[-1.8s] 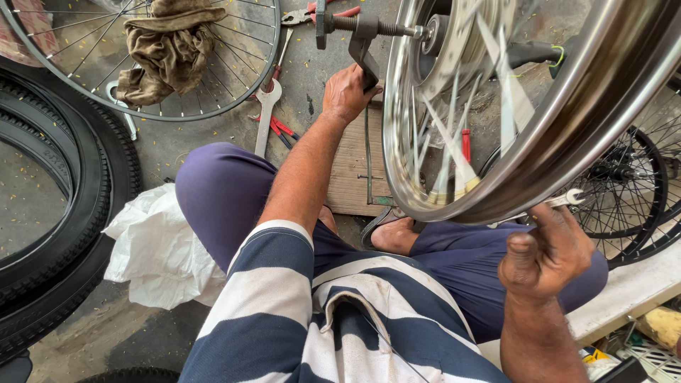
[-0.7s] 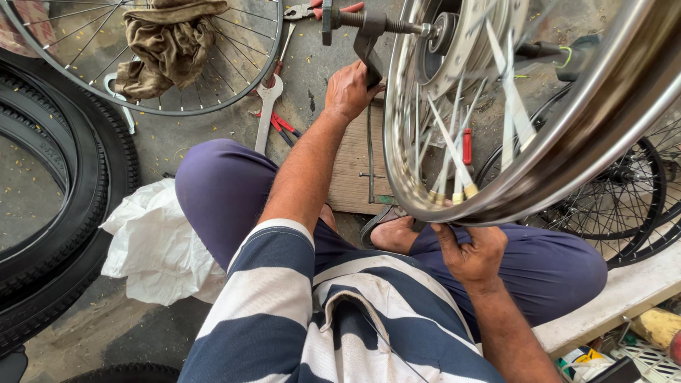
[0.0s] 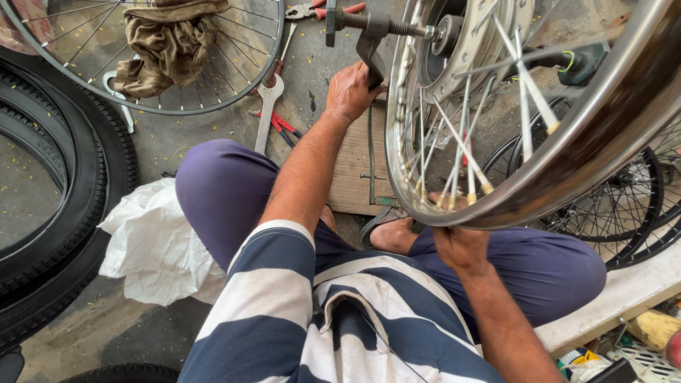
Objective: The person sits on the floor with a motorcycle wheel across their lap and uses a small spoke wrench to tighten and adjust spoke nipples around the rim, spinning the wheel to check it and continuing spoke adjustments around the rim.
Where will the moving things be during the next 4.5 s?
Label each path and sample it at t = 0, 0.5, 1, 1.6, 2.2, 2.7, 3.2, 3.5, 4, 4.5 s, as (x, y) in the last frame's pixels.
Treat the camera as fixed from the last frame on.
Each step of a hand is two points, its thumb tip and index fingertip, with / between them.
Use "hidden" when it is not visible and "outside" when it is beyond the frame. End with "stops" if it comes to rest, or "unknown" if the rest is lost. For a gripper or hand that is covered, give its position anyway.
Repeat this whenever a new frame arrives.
chrome spoked motorcycle wheel: (516, 90) (483, 95) (550, 86) (391, 77) (422, 82) (422, 78) (419, 75) (422, 77) (421, 76) (418, 74)
left hand: (388, 85)/(374, 67) (372, 99)/(366, 85) (511, 190)/(529, 137) (374, 205)/(376, 189) (401, 211)/(404, 192) (413, 215)/(417, 200) (416, 210)/(417, 202) stops
right hand: (429, 212)/(432, 196) (531, 130)/(510, 128) (418, 95)/(443, 75) (417, 106)/(438, 79) (416, 104)/(438, 76) stops

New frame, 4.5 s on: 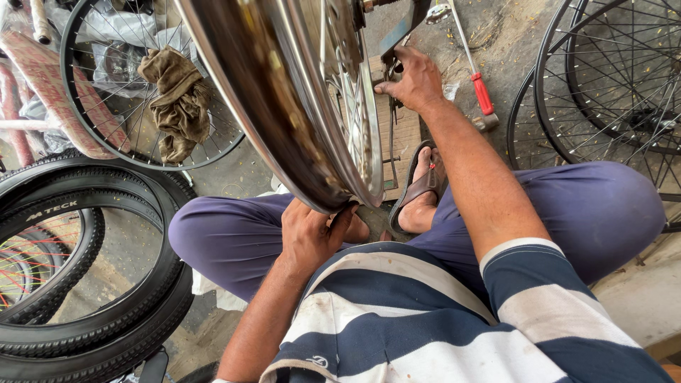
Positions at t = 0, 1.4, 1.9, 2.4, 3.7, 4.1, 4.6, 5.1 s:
chrome spoked motorcycle wheel: (293, 85) (429, 59) (450, 48) (427, 57) (443, 55) (442, 61) (443, 64) (444, 69)
small silver spoke wrench: hidden hidden hidden (404, 148) (388, 163) (403, 165) (393, 165) (416, 157)
left hand: (354, 208)/(349, 200) (336, 133)/(339, 129) (367, 135)/(358, 119) (365, 117)/(361, 97) (390, 173)/(381, 139) (387, 172)/(381, 136) (387, 173)/(382, 138) (390, 175)/(384, 142)
right hand: (369, 90)/(382, 54) (416, 67)/(410, 59) (409, 137)/(411, 129) (400, 155)/(398, 140) (386, 164)/(382, 153) (384, 148)/(403, 151) (395, 169)/(390, 155) (420, 163)/(419, 151)

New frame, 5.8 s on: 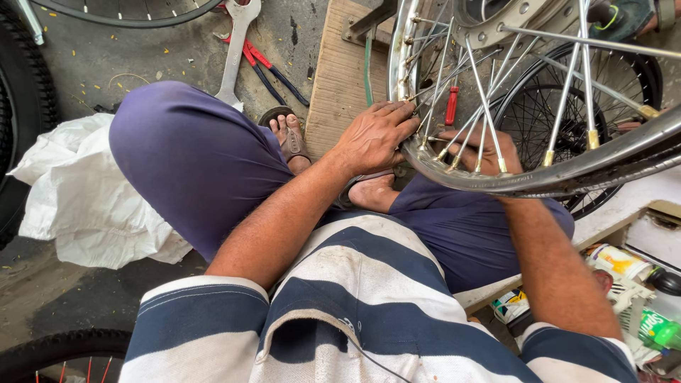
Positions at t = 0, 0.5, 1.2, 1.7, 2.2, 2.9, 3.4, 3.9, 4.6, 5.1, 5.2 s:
small silver spoke wrench: (443, 140) (437, 140) (435, 122) (433, 110) (445, 146) (435, 123) (428, 109) (447, 142) (444, 149) (431, 103) (426, 105)
left hand: (402, 155)/(417, 118) (405, 157)/(417, 119) (419, 166)/(424, 136) (419, 165)/(424, 137) (405, 153)/(415, 117) (409, 163)/(419, 125) (410, 158)/(420, 124) (407, 154)/(416, 119) (407, 156)/(417, 120) (413, 162)/(420, 128) (413, 160)/(421, 126)
right hand: (447, 148)/(444, 133) (445, 140)/(433, 138) (431, 111)/(432, 103) (447, 115)/(434, 131) (455, 141)/(452, 140) (450, 89)/(442, 101) (446, 109)/(425, 118) (450, 150)/(443, 136) (454, 139)/(442, 141) (446, 109)/(440, 118) (430, 103)/(423, 111)

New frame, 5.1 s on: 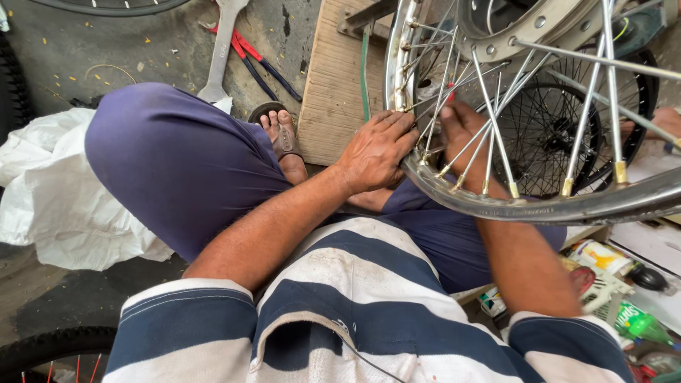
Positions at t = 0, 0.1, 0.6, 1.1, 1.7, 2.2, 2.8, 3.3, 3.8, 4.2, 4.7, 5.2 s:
chrome spoked motorcycle wheel: (529, 90) (532, 87) (537, 75) (533, 80) (535, 84) (533, 87) (527, 88) (527, 84) (532, 80) (533, 85) stops
small silver spoke wrench: (430, 102) (424, 104) (448, 146) (449, 156) (450, 158) (446, 161) (447, 164) (430, 129) (436, 120) (443, 156) stops
right hand: (445, 110)/(438, 118) (429, 102)/(421, 110) (462, 125)/(453, 133) (471, 151)/(461, 158) (458, 161)/(454, 156) (457, 167)/(443, 158) (473, 139)/(463, 144) (450, 72)/(438, 85) (446, 113)/(437, 111) (462, 146)/(465, 140) (469, 152)/(473, 149) (462, 156)/(466, 153)

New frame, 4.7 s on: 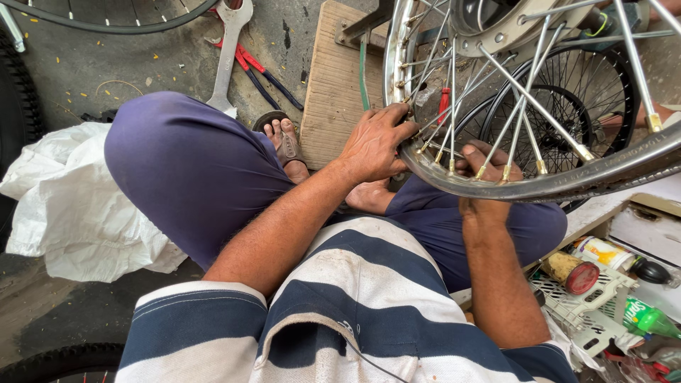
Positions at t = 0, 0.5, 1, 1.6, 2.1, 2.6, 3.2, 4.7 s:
small silver spoke wrench: (448, 153) (445, 156) (436, 128) (435, 121) (444, 153) (436, 153) (431, 126) hidden
right hand: (469, 148)/(473, 146) (463, 152)/(466, 149) (469, 95)/(455, 105) (437, 108)/(433, 107) (466, 148)/(469, 143) (467, 114)/(458, 116) (436, 112)/(434, 108) (429, 115)/(429, 125)

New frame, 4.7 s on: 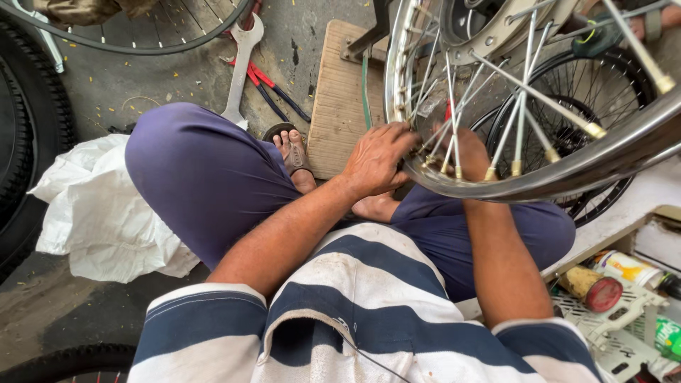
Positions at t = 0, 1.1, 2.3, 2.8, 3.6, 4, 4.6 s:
chrome spoked motorcycle wheel: (521, 83) (521, 90) (511, 103) (513, 76) (521, 89) (517, 95) (512, 97)
left hand: (408, 172)/(417, 134) (406, 160)/(410, 145) (404, 162)/(402, 155) (410, 170)/(410, 164) (401, 158)/(401, 147) stops
right hand: (432, 125)/(433, 135) (453, 158)/(453, 150) (460, 142)/(458, 153) (412, 109)/(417, 105) (469, 157)/(471, 148) (453, 153)/(452, 145) (413, 99)/(417, 114)

